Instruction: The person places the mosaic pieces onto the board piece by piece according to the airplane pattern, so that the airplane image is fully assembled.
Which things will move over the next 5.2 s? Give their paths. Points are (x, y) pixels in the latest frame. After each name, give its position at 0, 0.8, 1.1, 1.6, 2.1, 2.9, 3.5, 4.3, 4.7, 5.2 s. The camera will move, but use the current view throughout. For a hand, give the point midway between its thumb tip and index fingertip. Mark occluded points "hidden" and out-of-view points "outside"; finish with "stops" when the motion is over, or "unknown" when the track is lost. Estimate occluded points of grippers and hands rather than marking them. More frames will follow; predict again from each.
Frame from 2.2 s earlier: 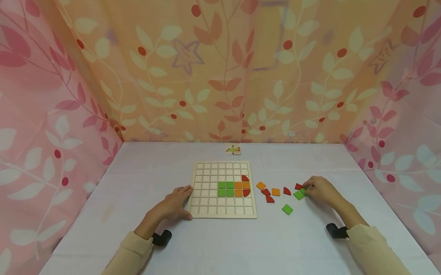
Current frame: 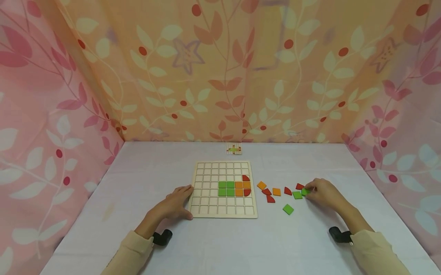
green square tile: (305, 192) (284, 180) (274, 176) (258, 172) (243, 175) (219, 180) (214, 184) stops
right hand: (306, 195) (283, 182) (274, 178) (257, 175) (241, 177) (218, 182) (212, 187) (214, 185) (226, 182) (249, 181)

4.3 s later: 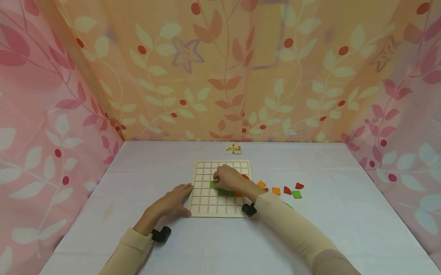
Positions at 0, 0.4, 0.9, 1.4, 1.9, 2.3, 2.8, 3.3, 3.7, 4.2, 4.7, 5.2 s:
green square tile: (297, 195) (297, 195) hidden hidden hidden (297, 195) (297, 196) (297, 195) (297, 195) (297, 194) (289, 180) (267, 172)
right hand: (213, 185) (225, 182) (249, 180) (273, 184) (290, 194) (297, 198) (298, 199) (297, 199) (297, 199) (296, 197) (288, 183) (266, 175)

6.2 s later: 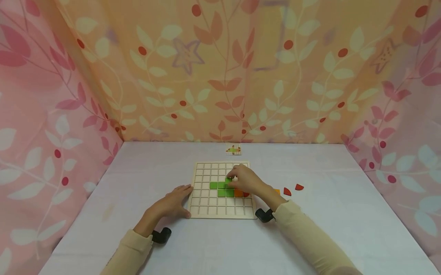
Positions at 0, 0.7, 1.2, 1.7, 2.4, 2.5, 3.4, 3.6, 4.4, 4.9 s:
green square tile: (228, 181) (214, 189) (213, 192) stops
right hand: (226, 184) (212, 193) (211, 196) (211, 196) (225, 194) (230, 194) (269, 203) (277, 207) (286, 217) (286, 216)

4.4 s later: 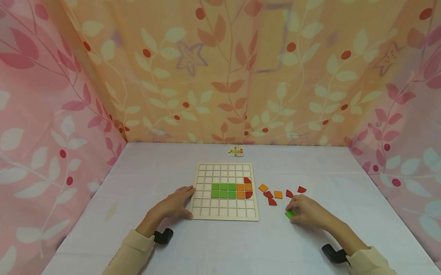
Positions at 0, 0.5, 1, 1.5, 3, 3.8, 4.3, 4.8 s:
green square tile: (290, 214) (290, 214) (289, 214) (287, 212) (260, 193) (229, 185) (216, 186) (209, 191)
right hand: (288, 219) (289, 219) (288, 218) (286, 216) (258, 196) (227, 188) (212, 191) (206, 194)

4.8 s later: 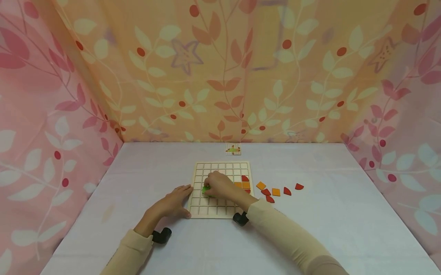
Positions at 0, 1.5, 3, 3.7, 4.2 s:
right hand: (203, 193) (206, 191) (260, 194) (266, 193) (265, 188)

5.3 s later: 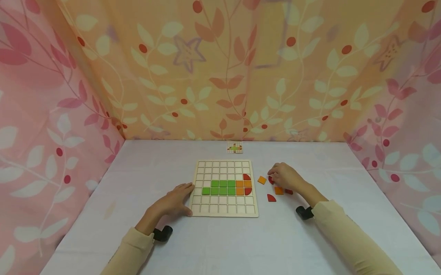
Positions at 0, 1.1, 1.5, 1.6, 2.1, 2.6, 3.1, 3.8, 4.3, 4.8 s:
red quarter-circle tile: (271, 180) (274, 179) (272, 178) (269, 178) (261, 177) (247, 174) (233, 173) (215, 179) (209, 181) (207, 183)
right hand: (270, 179) (273, 183) (270, 182) (269, 181) (260, 180) (247, 176) (232, 176) (214, 180) (207, 183) (205, 185)

